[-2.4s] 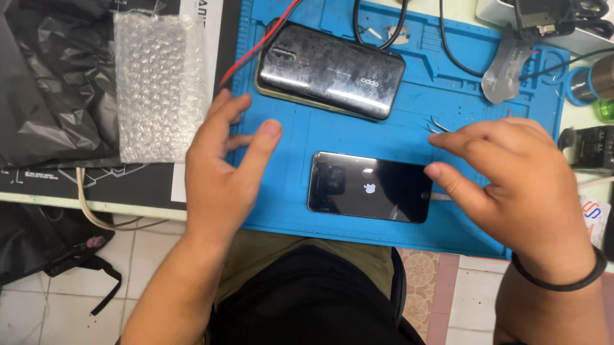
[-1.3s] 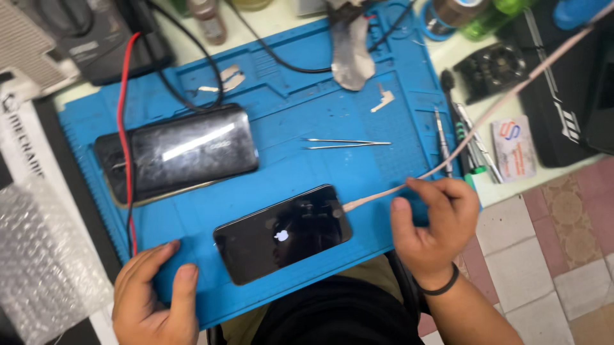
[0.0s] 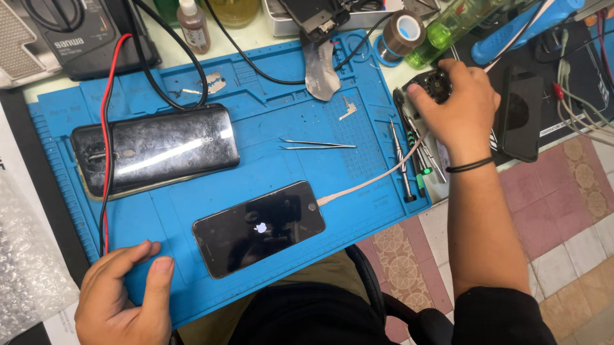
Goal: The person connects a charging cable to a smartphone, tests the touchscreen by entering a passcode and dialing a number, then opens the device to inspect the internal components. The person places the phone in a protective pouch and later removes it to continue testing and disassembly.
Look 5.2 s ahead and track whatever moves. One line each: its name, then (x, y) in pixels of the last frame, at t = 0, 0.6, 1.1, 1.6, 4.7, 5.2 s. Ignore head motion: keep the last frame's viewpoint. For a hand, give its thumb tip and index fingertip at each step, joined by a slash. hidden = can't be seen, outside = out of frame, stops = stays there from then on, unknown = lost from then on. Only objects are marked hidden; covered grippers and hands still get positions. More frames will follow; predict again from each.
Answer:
right hand: (415, 92)/(443, 65) (420, 94)/(440, 69) (395, 180)/(404, 168) (334, 204)/(347, 185) (318, 204)/(333, 194) (328, 204)/(341, 195)

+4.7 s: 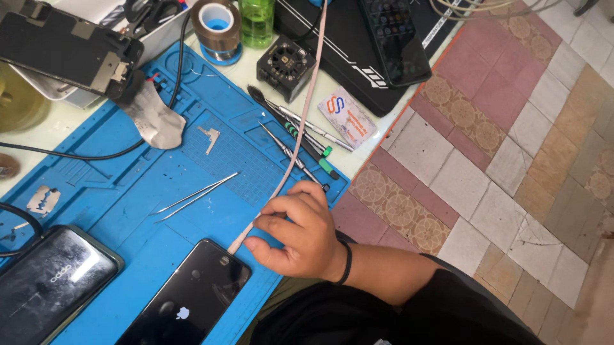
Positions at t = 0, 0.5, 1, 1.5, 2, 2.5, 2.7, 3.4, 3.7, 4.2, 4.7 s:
right hand: (249, 241)/(258, 222) (260, 234)/(265, 220) (277, 212)/(278, 205) (291, 202)/(291, 195) (301, 196)/(290, 192) (303, 181)/(301, 170) (292, 173)/(289, 160) (290, 169)/(287, 159) (316, 174)/(297, 163) outside outside

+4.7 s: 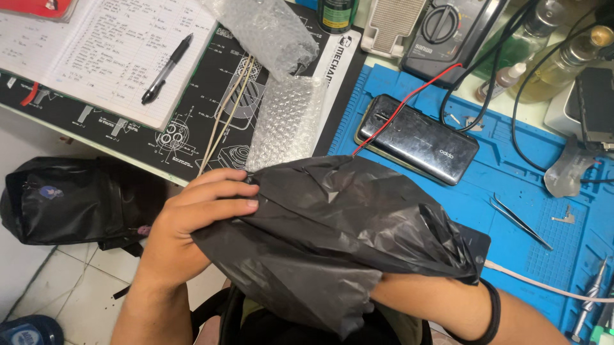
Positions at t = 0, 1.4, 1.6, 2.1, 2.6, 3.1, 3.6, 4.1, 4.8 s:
black plastic bag: (331, 235) (234, 127) (219, 184) (262, 233) (281, 213) outside hidden hidden hidden
left hand: (248, 236)/(253, 204) (212, 176)/(204, 154) (210, 215)/(210, 191) (245, 268)/(230, 212) (266, 230)/(275, 207) (274, 225)/(251, 176) (241, 220)/(234, 198) (331, 256)/(332, 209) (383, 264)/(395, 188)
right hand: (364, 277)/(355, 263) (230, 111)/(229, 9) (224, 226)/(182, 112) (270, 237)/(268, 211) (275, 272)/(245, 185) (253, 40)/outside (324, 239)/(317, 186) (537, 301)/(559, 291) (427, 287)/(476, 259)

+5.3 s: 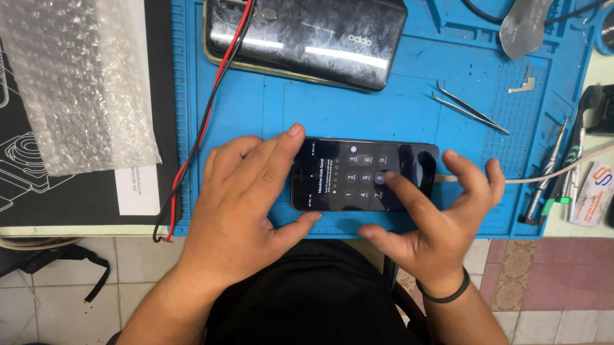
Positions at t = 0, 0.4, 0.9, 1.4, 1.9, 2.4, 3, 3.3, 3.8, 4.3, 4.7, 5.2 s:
left hand: (315, 218)/(297, 124) (317, 219)/(297, 124) (319, 220)/(299, 127) (321, 221)/(302, 126) (320, 218)/(307, 126) (321, 221)/(306, 128) (321, 221)/(308, 129) (317, 214)/(309, 128) (316, 226)/(309, 137) (317, 220)/(298, 130) stops
right hand: (360, 232)/(398, 181) (392, 231)/(434, 179) (381, 227)/(424, 167) (364, 242)/(406, 168) (322, 232)/(354, 154) (304, 236)/(327, 155) (302, 227)/(325, 148) (312, 272)/(324, 196) (319, 272)/(332, 204) (379, 267)/(397, 212) (393, 262)/(415, 210) (399, 264)/(419, 211)

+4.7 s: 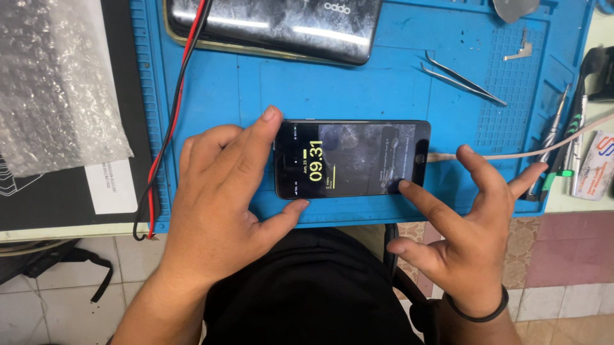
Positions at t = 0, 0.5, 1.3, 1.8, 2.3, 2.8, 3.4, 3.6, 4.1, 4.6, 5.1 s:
right hand: (385, 244)/(407, 190) (392, 246)/(412, 190) (375, 226)/(394, 156) (371, 195)/(404, 128) (301, 243)/(310, 164) (343, 231)/(372, 168) (344, 248)/(372, 182) (347, 240)/(376, 178) (336, 230)/(368, 168) (375, 219)/(412, 153) (412, 248)/(404, 159)

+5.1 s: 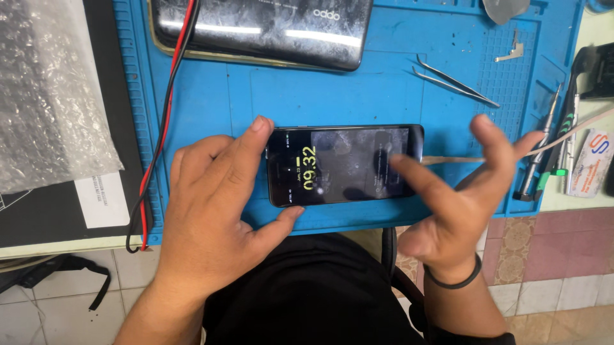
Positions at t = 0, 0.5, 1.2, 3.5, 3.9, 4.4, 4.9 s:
left hand: (299, 212)/(261, 120) (299, 211)/(259, 117) (299, 214)/(257, 115) (298, 210)/(269, 126) (299, 212)/(277, 130) (299, 221)/(285, 135) (299, 215)/(271, 129)
right hand: (407, 255)/(398, 163) (413, 232)/(415, 149) (411, 253)/(407, 168) unknown

